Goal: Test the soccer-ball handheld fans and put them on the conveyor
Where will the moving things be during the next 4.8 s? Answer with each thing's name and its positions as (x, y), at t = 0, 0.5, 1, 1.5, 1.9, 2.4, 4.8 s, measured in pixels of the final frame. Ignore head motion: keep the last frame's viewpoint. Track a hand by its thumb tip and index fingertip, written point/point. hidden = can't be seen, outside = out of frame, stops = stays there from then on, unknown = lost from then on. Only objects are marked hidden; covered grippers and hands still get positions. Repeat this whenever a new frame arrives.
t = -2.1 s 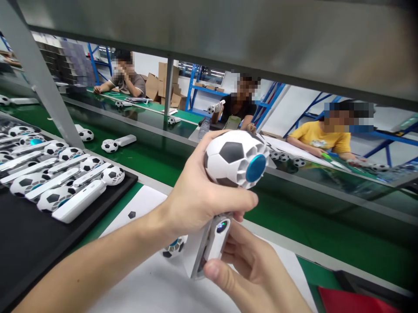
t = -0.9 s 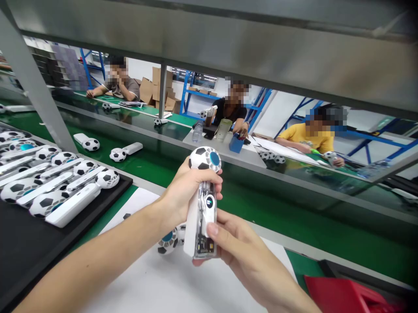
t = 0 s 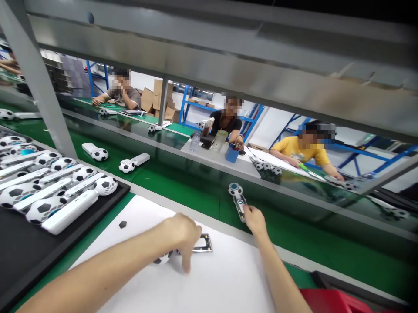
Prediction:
soccer-ball handheld fan: (239, 201) (376, 245) stops
soccer-ball handheld fan: (189, 246) (201, 203) (233, 185) (248, 188) (274, 190) (311, 193) (280, 195)
soccer-ball handheld fan: (134, 163) (134, 163) (148, 165) (160, 162) (173, 167) (185, 149) (253, 156)
left hand: (186, 267)/(192, 240) (188, 197)/(208, 194) (151, 173)/(144, 160) (166, 161)/(159, 149) (172, 179)/(164, 176) (186, 155)/(184, 154) (229, 184)/(220, 151)
right hand: (241, 202)/(241, 205) (200, 210)/(197, 209) (232, 192)/(226, 188) (229, 210)/(223, 189) (239, 213)/(229, 190) (251, 213)/(238, 183) (251, 186)/(254, 187)

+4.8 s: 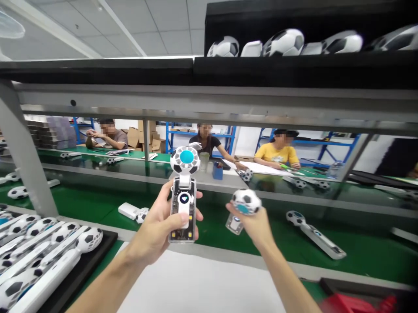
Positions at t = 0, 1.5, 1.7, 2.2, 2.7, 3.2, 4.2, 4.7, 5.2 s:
soccer-ball handheld fan: (242, 210) (231, 225) stops
soccer-ball handheld fan: (184, 194) hidden (185, 245) (167, 216) (165, 217) (133, 211) (157, 212) (162, 217) (162, 217)
soccer-ball handheld fan: (133, 213) (133, 213) (133, 213) (133, 213) (133, 213) (133, 213) (190, 220) (210, 217) (189, 213)
right hand: (229, 204)/(235, 204) (223, 216)/(219, 207) (191, 247)/(187, 212) (181, 243)/(178, 222) (177, 245)/(175, 234) (196, 237)/(192, 227) (204, 228)/(203, 215) (209, 222)/(212, 222) (204, 218)/(198, 208)

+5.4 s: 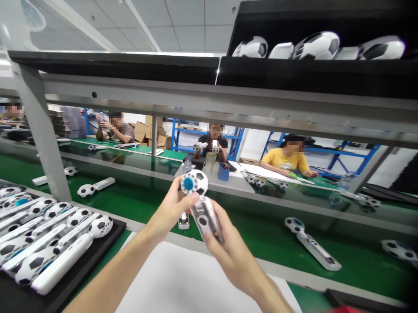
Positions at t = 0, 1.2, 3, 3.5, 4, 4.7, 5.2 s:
soccer-ball handheld fan: (202, 207) (168, 226) hidden hidden hidden (149, 257) (197, 220)
left hand: (199, 193)/(194, 179) (173, 179)/(182, 204) (172, 176)/(181, 186) (175, 179)/(179, 188) (206, 201)/(205, 202) (189, 204)/(182, 214) (195, 215)/(200, 201)
right hand: (209, 232)/(203, 201) (197, 255)/(187, 215) unknown

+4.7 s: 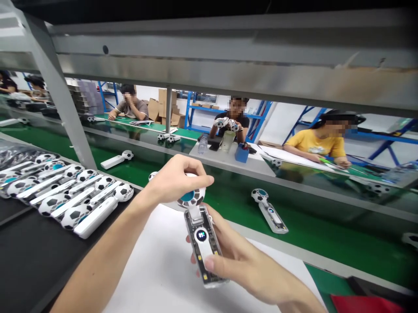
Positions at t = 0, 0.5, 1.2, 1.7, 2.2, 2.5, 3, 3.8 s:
soccer-ball handheld fan: hidden (246, 189) (269, 198) (254, 202) (252, 200) (266, 203) stops
soccer-ball handheld fan: (153, 177) (153, 177) (153, 177) (180, 180) (189, 178) (205, 193) (211, 200) (216, 213)
left hand: (214, 177)/(205, 187) (222, 189)/(226, 174) (242, 200)/(249, 191) (187, 189)/(183, 177) (193, 177)/(190, 174) (202, 163)/(198, 171) (213, 156)/(212, 160) (227, 168)/(220, 162)
right hand: (204, 256)/(193, 205) (235, 217)/(226, 185) (231, 216)/(226, 188) (246, 201)/(251, 196) (250, 203)/(254, 193) (216, 208)/(213, 190) (215, 219)/(207, 195) (216, 232)/(206, 208)

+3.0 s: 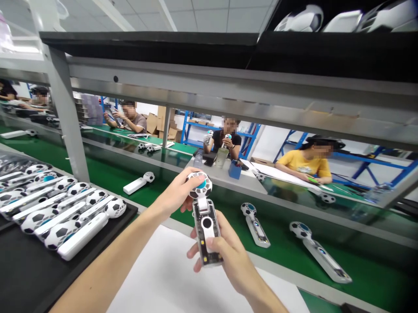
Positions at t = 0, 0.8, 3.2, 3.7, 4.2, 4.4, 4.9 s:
soccer-ball handheld fan: (204, 218) (209, 232) hidden (239, 218) (243, 219) (245, 223) (263, 230)
soccer-ball handheld fan: (139, 183) (139, 183) (175, 194) (190, 177) (221, 190) (231, 202) (255, 234)
left hand: (206, 176)/(206, 179) (218, 188)/(213, 181) (179, 200)/(176, 192) (190, 182)/(192, 176) (228, 213)/(220, 181) (240, 228)/(232, 191) (267, 278)/(253, 217)
right hand: (206, 238)/(200, 213) (207, 252)/(199, 227) unknown

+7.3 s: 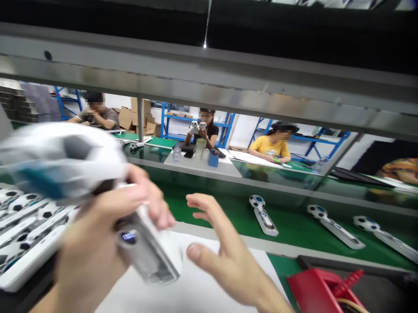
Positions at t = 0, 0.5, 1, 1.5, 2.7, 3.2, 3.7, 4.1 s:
soccer-ball handheld fan: hidden (166, 199) (167, 200) (165, 199) (213, 204) (224, 203) (235, 210) (235, 210)
left hand: (152, 187)/(152, 193) (190, 191)/(184, 198) (187, 196)/(184, 201) (188, 189)/(182, 194) unknown
right hand: (184, 241)/(185, 201) (174, 230)/(172, 212) (176, 229)/(174, 218) (171, 228)/(169, 211) (219, 206)/(216, 202) (222, 207)/(223, 205) (206, 210)/(207, 212) (203, 212)/(205, 214)

